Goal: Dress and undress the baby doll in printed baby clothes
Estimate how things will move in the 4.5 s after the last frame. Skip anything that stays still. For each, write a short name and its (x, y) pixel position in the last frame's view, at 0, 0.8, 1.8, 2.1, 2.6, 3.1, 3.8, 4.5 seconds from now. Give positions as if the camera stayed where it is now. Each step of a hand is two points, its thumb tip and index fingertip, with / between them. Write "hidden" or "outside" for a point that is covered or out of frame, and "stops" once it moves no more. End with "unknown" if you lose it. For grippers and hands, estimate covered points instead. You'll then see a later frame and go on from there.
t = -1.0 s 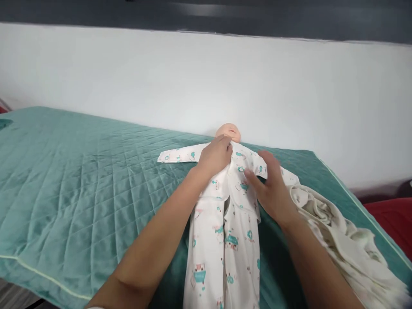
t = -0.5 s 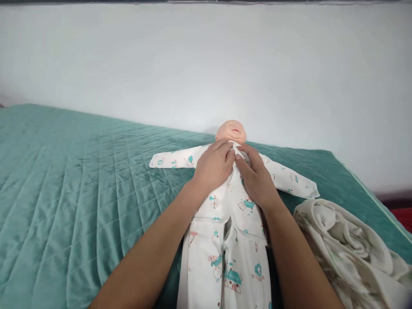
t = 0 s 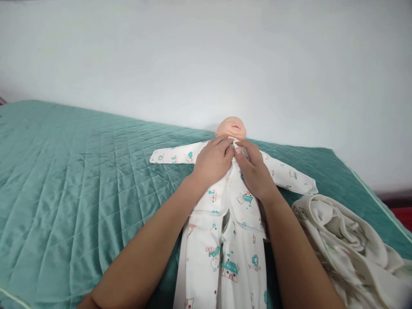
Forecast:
left hand: (231, 146)/(237, 144) (230, 146)/(238, 141) (231, 147)/(238, 142) (231, 146)/(236, 142) (232, 150)/(236, 157) (230, 157)/(237, 157) (230, 159)/(237, 158) (233, 162)/(236, 160)
right hand: (236, 149)/(234, 143) (236, 150)/(233, 141) (237, 151)/(236, 145) (239, 151)/(239, 145) (241, 159)/(242, 149) (240, 172)/(238, 161) (239, 173)/(231, 161) (237, 173)/(237, 163)

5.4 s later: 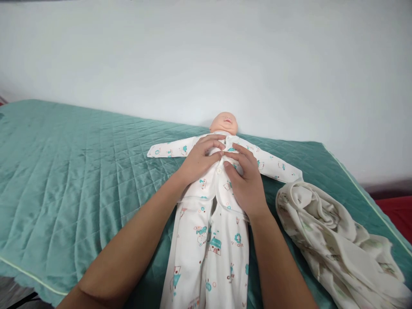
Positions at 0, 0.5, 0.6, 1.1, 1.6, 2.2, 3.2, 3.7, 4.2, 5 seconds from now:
left hand: (222, 152)/(226, 151) (225, 151)/(228, 156) (223, 148)/(227, 156) (217, 167)/(222, 170) (217, 173)/(218, 175) (218, 171)/(217, 174) stops
right hand: (227, 163)/(222, 155) (231, 162)/(230, 156) (234, 162)/(233, 156) (233, 162)/(232, 165) (227, 164)/(223, 170) (224, 166)/(222, 172) (220, 173)/(222, 172) (223, 173)/(222, 172) (222, 172)/(221, 172) (218, 172)/(224, 171)

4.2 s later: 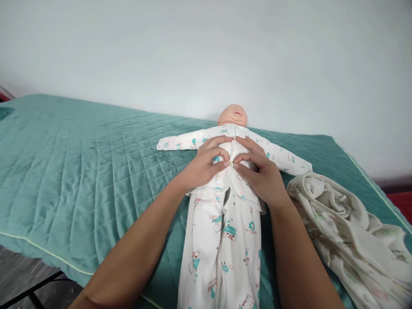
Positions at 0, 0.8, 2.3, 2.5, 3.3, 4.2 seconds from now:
white printed baby shirt: (231, 161) (231, 161) (252, 155) (260, 156) (265, 155) (267, 157)
left hand: (231, 161)/(228, 164) (231, 160)/(229, 164) (190, 133)/(189, 140) (203, 138)/(196, 139) (187, 137)/(189, 130) (190, 134)/(197, 130)
right hand: (234, 164)/(234, 163) (231, 164)/(236, 162) (264, 149)/(263, 154) (271, 146)/(265, 148) (282, 160)/(284, 152) (268, 141)/(261, 142)

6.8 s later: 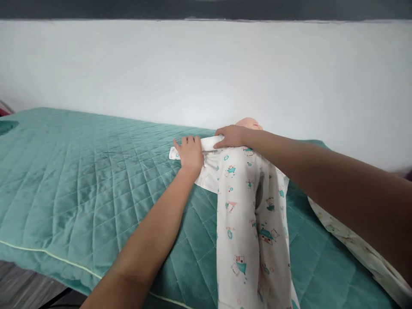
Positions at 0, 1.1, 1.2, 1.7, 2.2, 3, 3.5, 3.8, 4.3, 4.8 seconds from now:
white printed baby shirt: (209, 170) (204, 163) (206, 161) (270, 155) (274, 168) (269, 167) (265, 170) (264, 171) (261, 166) (264, 170)
baby doll: (246, 152) (238, 148) (240, 147) (245, 147) (236, 144) (230, 144) (224, 144) (222, 144) (218, 139) (220, 144)
left hand: (196, 149)/(199, 142) (196, 148)/(197, 143) (197, 148)/(199, 141) (231, 142)/(235, 138) (265, 156)/(262, 152) (260, 148)/(262, 145) (262, 158)/(261, 154) (259, 154)/(259, 149) (253, 142)/(255, 138) (257, 148)/(259, 144)
right hand: (214, 147)/(214, 136) (261, 148)/(256, 153) (264, 150)/(258, 153) (268, 158)/(264, 148) (269, 159)/(267, 147) (265, 159)/(262, 155) (266, 159)/(264, 158) (270, 158)/(264, 156) (278, 158)/(269, 157) (284, 163)/(278, 149)

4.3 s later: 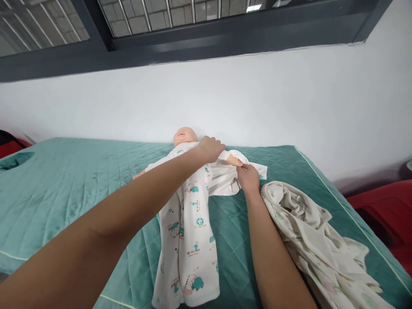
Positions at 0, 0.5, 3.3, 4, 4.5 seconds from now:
white printed baby pants: (187, 223) (187, 223) (181, 216) (183, 220) (183, 220)
baby doll: (185, 154) (188, 158) (193, 156) stops
left hand: (214, 155)/(219, 151) (219, 160)/(224, 155) (185, 164)/(185, 157) (179, 168)/(179, 170) (180, 167)/(182, 166)
right hand: (240, 167)/(236, 166) (245, 171)/(242, 158) unknown

